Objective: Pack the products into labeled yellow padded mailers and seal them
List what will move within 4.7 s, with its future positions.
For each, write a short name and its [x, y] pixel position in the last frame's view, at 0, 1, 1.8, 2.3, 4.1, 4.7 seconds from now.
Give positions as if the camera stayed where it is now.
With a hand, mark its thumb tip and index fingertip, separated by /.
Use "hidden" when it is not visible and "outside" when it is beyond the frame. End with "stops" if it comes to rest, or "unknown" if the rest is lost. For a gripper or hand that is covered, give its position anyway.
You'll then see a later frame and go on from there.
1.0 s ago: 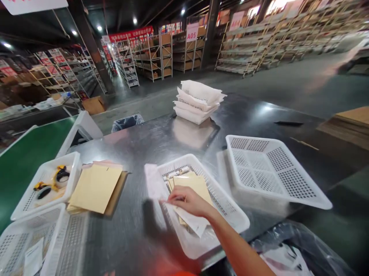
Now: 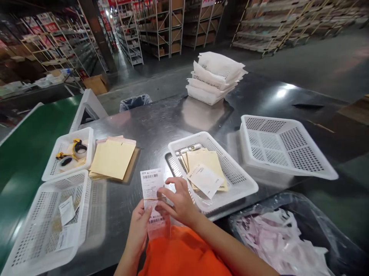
strip of white shipping labels: [154, 201] [135, 226] [84, 255] [126, 219] [102, 208] [101, 217]
left hand: [153, 204]/[155, 196] [133, 233]/[137, 235] [90, 262]/[100, 253] [109, 224]/[107, 227] [95, 259]/[96, 261] outside
right hand: [159, 198]/[159, 191] [175, 165]/[176, 166] [101, 234]/[102, 236] [151, 198]/[156, 202] [147, 177]/[152, 181] [144, 158]/[143, 158]

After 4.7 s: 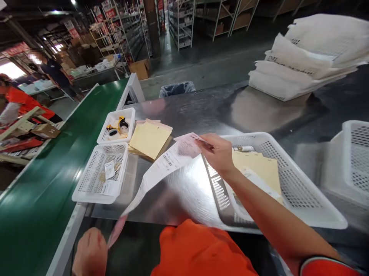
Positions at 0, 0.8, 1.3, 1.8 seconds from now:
strip of white shipping labels: [147, 180] [174, 157] [157, 157] [88, 151]
left hand: [100, 238]/[100, 242] [187, 182]/[181, 165] [133, 131]/[133, 130] outside
right hand: [195, 142]/[192, 142] [191, 173]/[180, 168] [177, 196]/[171, 187] [178, 202]/[176, 202]

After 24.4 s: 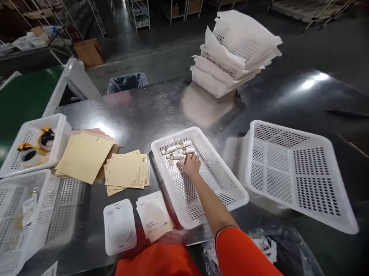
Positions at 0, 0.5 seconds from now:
right hand: [178, 163]/[188, 155] [178, 165]/[183, 163]

